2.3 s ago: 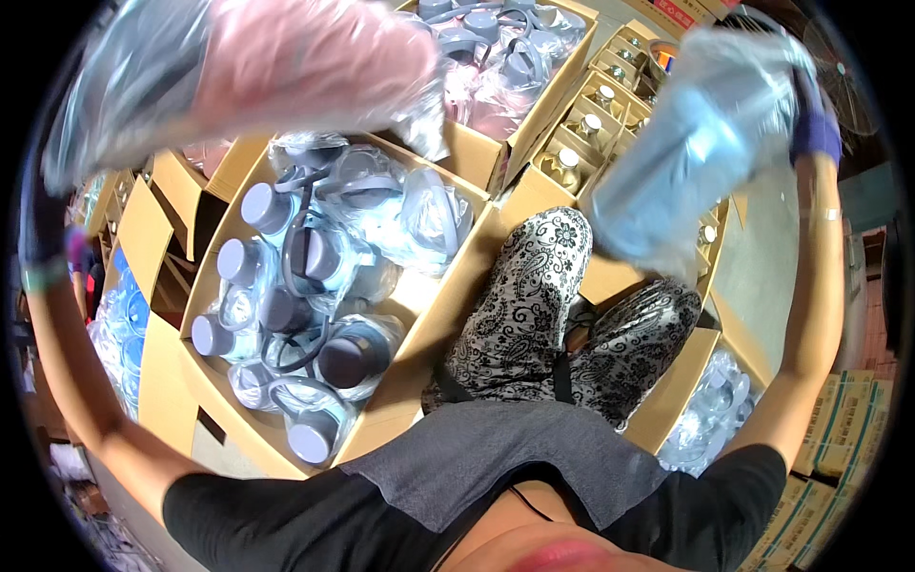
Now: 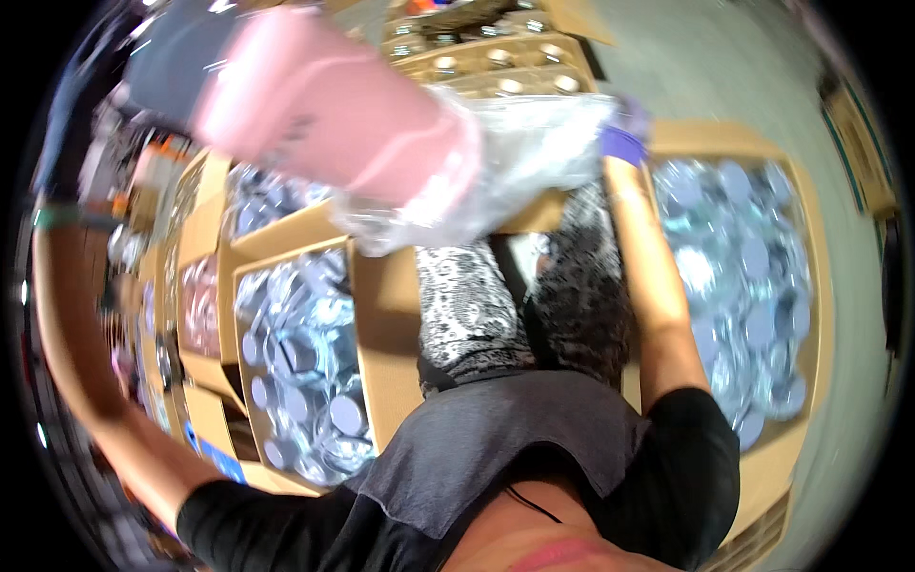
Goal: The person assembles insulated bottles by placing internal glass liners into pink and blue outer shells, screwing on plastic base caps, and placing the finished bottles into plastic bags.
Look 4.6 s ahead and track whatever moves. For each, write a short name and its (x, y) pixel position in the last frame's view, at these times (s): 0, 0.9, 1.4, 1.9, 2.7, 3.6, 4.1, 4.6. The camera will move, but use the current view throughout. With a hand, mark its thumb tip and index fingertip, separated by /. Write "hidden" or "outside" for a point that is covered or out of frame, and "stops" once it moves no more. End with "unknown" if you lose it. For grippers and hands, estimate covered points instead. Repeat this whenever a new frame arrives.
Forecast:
pink insulated bottle: hidden (457, 139) (455, 110) (493, 126) (512, 176) (483, 188) (468, 197) (468, 201)
clear plastic bag: (493, 160) (402, 207) stops
gray plastic base cap: hidden hidden hidden hidden (456, 70) (439, 93) (444, 92) (427, 85)
right hand: (590, 116)/(586, 104) (565, 179)/(518, 9) (586, 34)/outside (572, 56)/outside (542, 322)/(505, 309) (467, 87)/(449, 60) (494, 62)/(472, 62) (545, 58)/(550, 47)

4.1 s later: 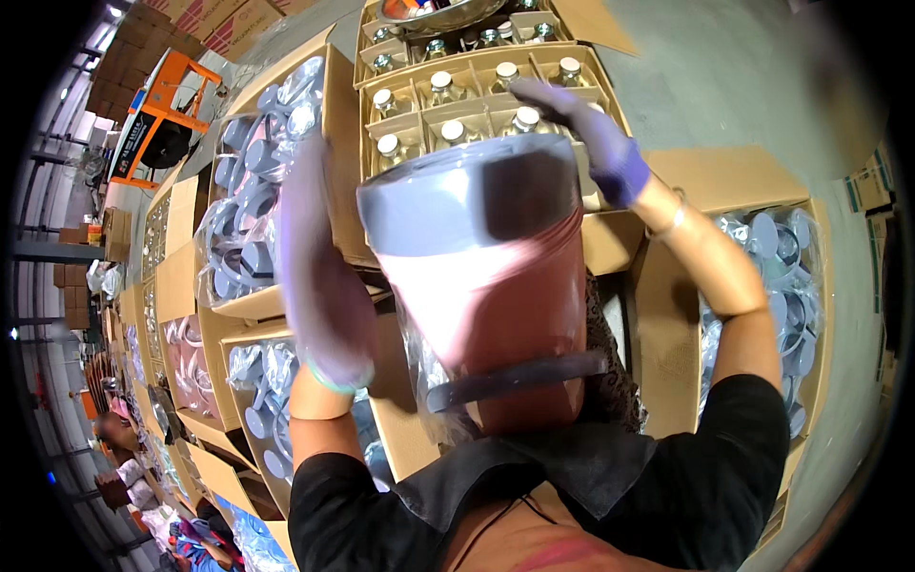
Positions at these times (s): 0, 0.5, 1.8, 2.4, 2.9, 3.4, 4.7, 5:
pink insulated bottle: (493, 300) (493, 303) (555, 311) stops
gray plastic base cap: (472, 193) (421, 132) (402, 204) (454, 179) (452, 91) (472, 38) (523, 158) (541, 182)
silver glass liner: hidden (582, 117) (527, 173) (538, 199) (537, 206) (537, 206) (537, 206) hidden
left hand: (388, 205)/(372, 144) (352, 101)/(380, 97) (435, 156)/(449, 107) (418, 189)/(411, 192) (416, 141)/(425, 108) (457, 86)/(426, 57) (410, 135)/(465, 98) (459, 170)/(495, 140)
right hand: (547, 135)/(501, 119) (569, 81)/(572, 63) (594, 186)/(503, 103) (544, 202)/(524, 189) (496, 120)/(473, 103) (511, 71)/(485, 47) (621, 124)/(569, 112) (632, 145)/(584, 144)

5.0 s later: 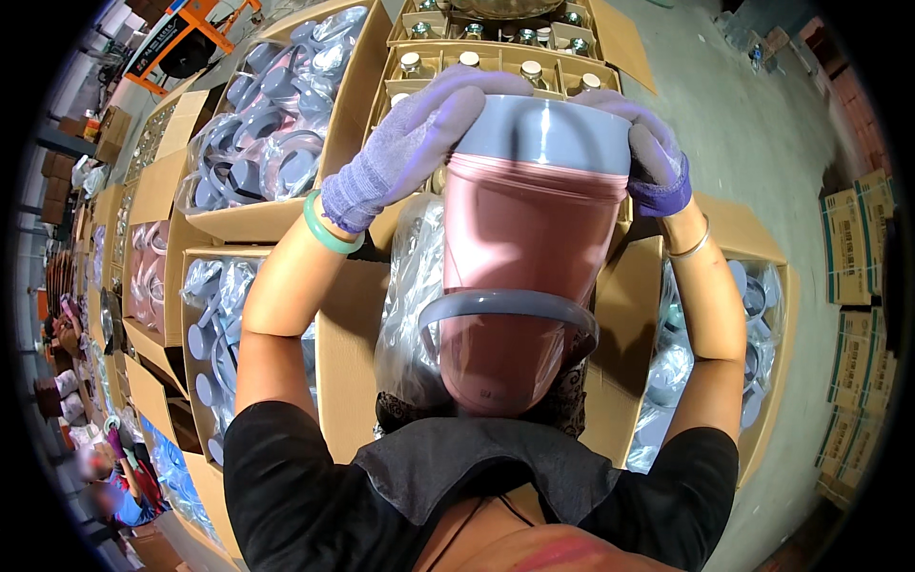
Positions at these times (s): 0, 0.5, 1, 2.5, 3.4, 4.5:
pink insulated bottle: (522, 269) (502, 267) (501, 263) (507, 268) (564, 364) (592, 339)
gray plastic base cap: (540, 134) (506, 148) (519, 154) (522, 156) (703, 294) (715, 230)
left hand: (477, 96)/(511, 93) (454, 116)/(484, 106) (428, 85)/(476, 76) (471, 129)/(481, 125) (515, 343)/(569, 290) (673, 204)/(657, 192)
right hand: (627, 132)/(585, 122) (598, 135)/(567, 83) (608, 131)/(566, 89) (574, 149)/(536, 115) (731, 171)/(695, 101) (714, 176)/(691, 134)

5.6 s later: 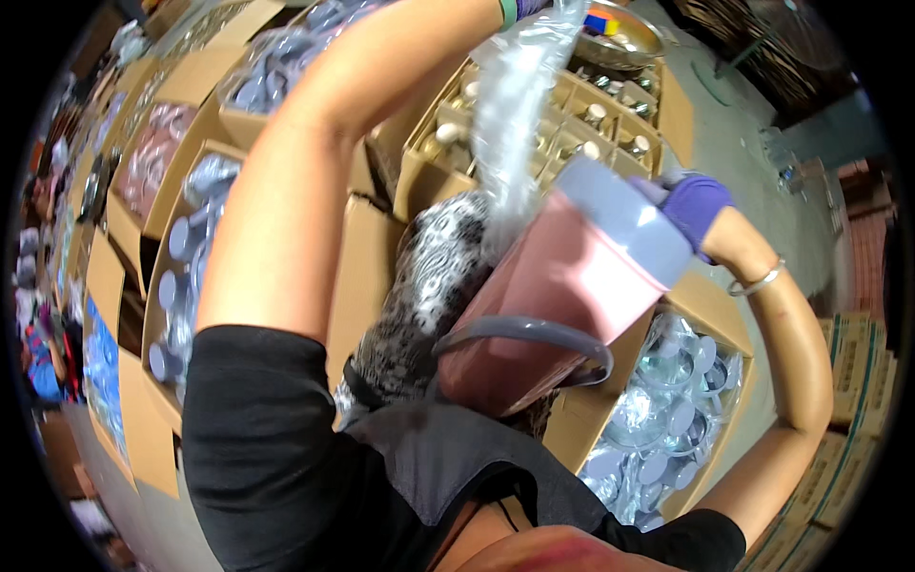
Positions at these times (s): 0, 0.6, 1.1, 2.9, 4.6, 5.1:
pink insulated bottle: (558, 297) (526, 267) (531, 264) (178, 393) (264, 312) (258, 326)
clear plastic bag: (518, 114) (480, 154) (512, 169) (200, 393) (257, 302) (243, 333)
gray plastic base cap: (626, 217) (560, 191) (569, 173) hidden hidden hidden
blue insulated bottle: (220, 295) (220, 295) (220, 295) (220, 295) (220, 295) (230, 275)
left hand: (594, 16)/(601, 8) (534, 113)/(566, 88) (461, 277)/(461, 265) (111, 393)/(91, 361) (260, 303)/(265, 294) (214, 259)/(219, 267)
right hand: (654, 224)/(633, 189) (607, 170)/(613, 169) (585, 325)/(579, 311) (179, 115)/(166, 112) (298, 250)/(293, 246) (293, 304)/(280, 288)

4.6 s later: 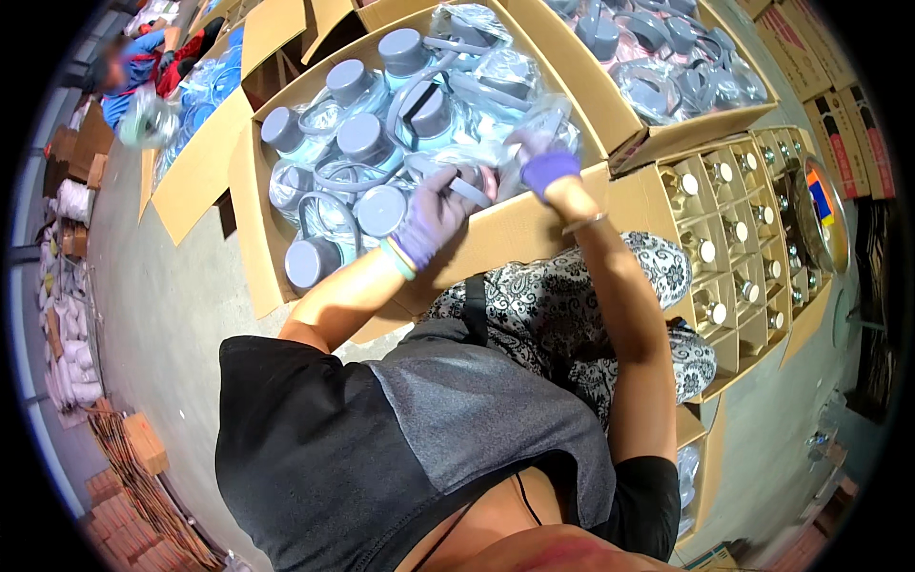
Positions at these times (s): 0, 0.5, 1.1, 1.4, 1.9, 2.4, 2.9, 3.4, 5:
clear plastic bag: (479, 169) (451, 184) (451, 184) (451, 184) (451, 184) (451, 184) hidden hidden hidden
blue insulated bottle: (432, 117) (429, 113) (402, 63) (427, 39) (677, 38) (690, 332) (722, 351) (767, 325) (741, 354)
gray plastic base cap: hidden hidden hidden hidden (456, 73) (799, 238) (777, 312) (783, 291) hidden
silver glass liner: (743, 292) (743, 292) (743, 292) (743, 292) (743, 292) (743, 292) (743, 292) (743, 292) (807, 286)
left hand: (460, 166)/(468, 162) (431, 90)/(421, 98) outside outside (494, 5)/(522, 2) (799, 242)/(808, 213) (806, 274)/(811, 284) (781, 277)/(807, 229) (820, 222)/(818, 275)
right hand: (520, 153)/(515, 144) (497, 196)/(496, 173) (453, 150)/(474, 85) (480, 94)/(501, 75) (720, 164)/(748, 141) (662, 413)/(680, 388) (790, 358)/(791, 333) (802, 334)/(788, 277) (859, 355)/(881, 337)

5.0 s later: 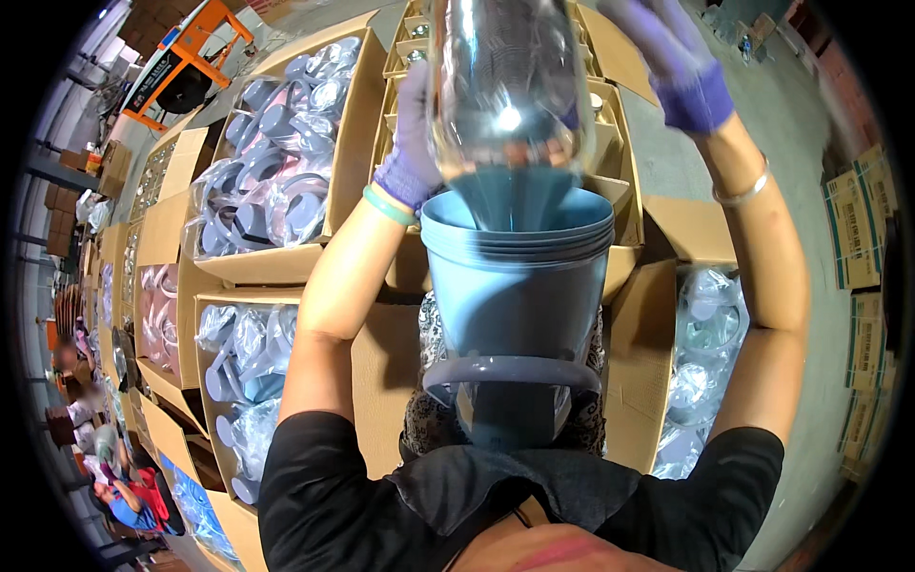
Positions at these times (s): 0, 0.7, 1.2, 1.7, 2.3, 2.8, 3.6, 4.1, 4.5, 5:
blue insulated bottle: (515, 307) (511, 323) (504, 317) (504, 317) (514, 313) (521, 314) (511, 321) (506, 315) (534, 338) (564, 414)
gray plastic base cap: hidden (438, 193) (438, 134) (404, 112) (517, 187) (529, 213) (515, 226) (505, 221) (560, 238) (688, 310)
silver glass liner: (508, 100) (512, 217) (497, 218) (497, 218) hidden hidden hidden hidden hidden hidden
left hand: (419, 65)/(503, 69) (447, 159)/(440, 135) (440, 137)/(442, 109) (389, 129)/(400, 77) (389, 124)/(452, 112) (420, 168)/(472, 156) (412, 183)/(444, 155) (406, 171)/(445, 153) (472, 219)/(495, 202) (632, 313)/(617, 287)
right hand: (612, 24)/outside (538, 242)/(490, 183) (481, 147)/(451, 111) (391, 87)/(356, 58) (615, 196)/(554, 132) (602, 203)/(544, 145) (630, 255)/(579, 175) (635, 229)/(571, 162) (573, 193)/(546, 171) (714, 250)/(668, 198)

